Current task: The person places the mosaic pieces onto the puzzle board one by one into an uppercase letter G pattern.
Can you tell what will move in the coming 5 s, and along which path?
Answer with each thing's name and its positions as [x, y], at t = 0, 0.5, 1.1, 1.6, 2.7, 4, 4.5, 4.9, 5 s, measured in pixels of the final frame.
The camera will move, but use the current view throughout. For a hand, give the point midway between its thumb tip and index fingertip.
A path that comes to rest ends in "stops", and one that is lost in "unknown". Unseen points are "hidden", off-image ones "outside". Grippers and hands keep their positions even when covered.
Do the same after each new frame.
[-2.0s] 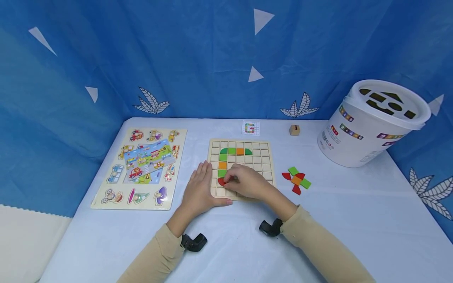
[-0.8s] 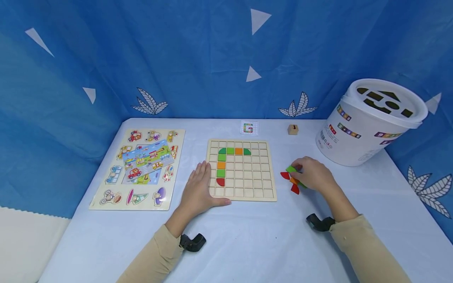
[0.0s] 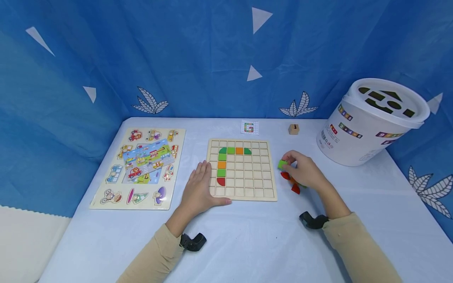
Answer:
light green square mosaic piece: [282, 164] [255, 167] [230, 179] stops
orange square mosaic piece: [294, 181] [294, 181] [294, 181] [294, 181] [294, 181] [289, 173] [253, 176] [240, 181] [239, 181]
right hand: [283, 165] [255, 167] [229, 180] [229, 185] [288, 178] [289, 175] [252, 177] [238, 182] [237, 182]

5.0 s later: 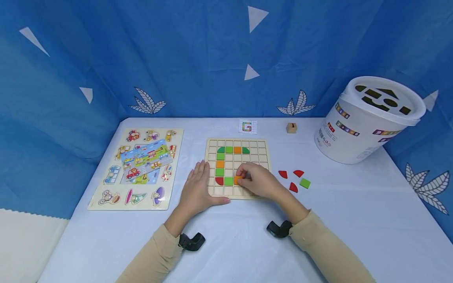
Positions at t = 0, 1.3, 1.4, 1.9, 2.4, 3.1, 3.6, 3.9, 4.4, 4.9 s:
red quarter-circle mosaic piece: [283, 174] [283, 174] [283, 174] [283, 174] [282, 173] [279, 171] [279, 171] [276, 168] [251, 176] [248, 179]
right hand: [236, 182] [285, 176] [289, 179] [291, 181] [284, 177] [279, 171] [279, 174] [275, 171] [250, 178] [245, 181]

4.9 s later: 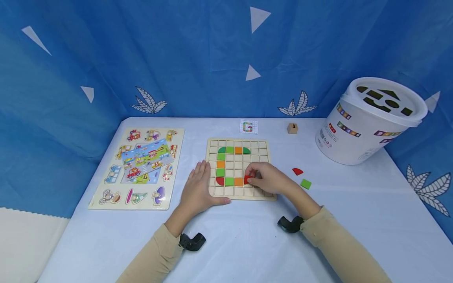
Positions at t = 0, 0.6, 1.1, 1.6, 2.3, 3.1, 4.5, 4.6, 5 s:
light green square mosaic piece: [306, 184] [306, 184] [306, 184] [307, 183] [308, 183] [267, 171] [248, 173] stops
right hand: [246, 181] [246, 184] [246, 185] [274, 179] [306, 186] [265, 173] [252, 173] [260, 171] [292, 171]

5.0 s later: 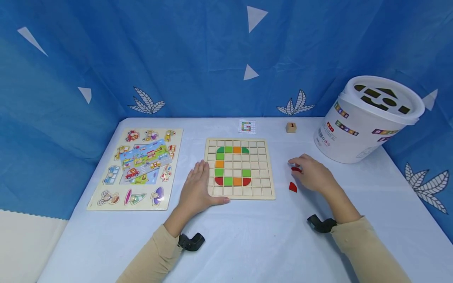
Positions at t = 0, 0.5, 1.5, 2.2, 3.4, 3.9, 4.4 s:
red quarter-circle mosaic piece: [297, 170] [297, 169] [278, 165] [246, 162] stops
right hand: [291, 170] [296, 174] [277, 168] [243, 164] [283, 178] [292, 189] [287, 186]

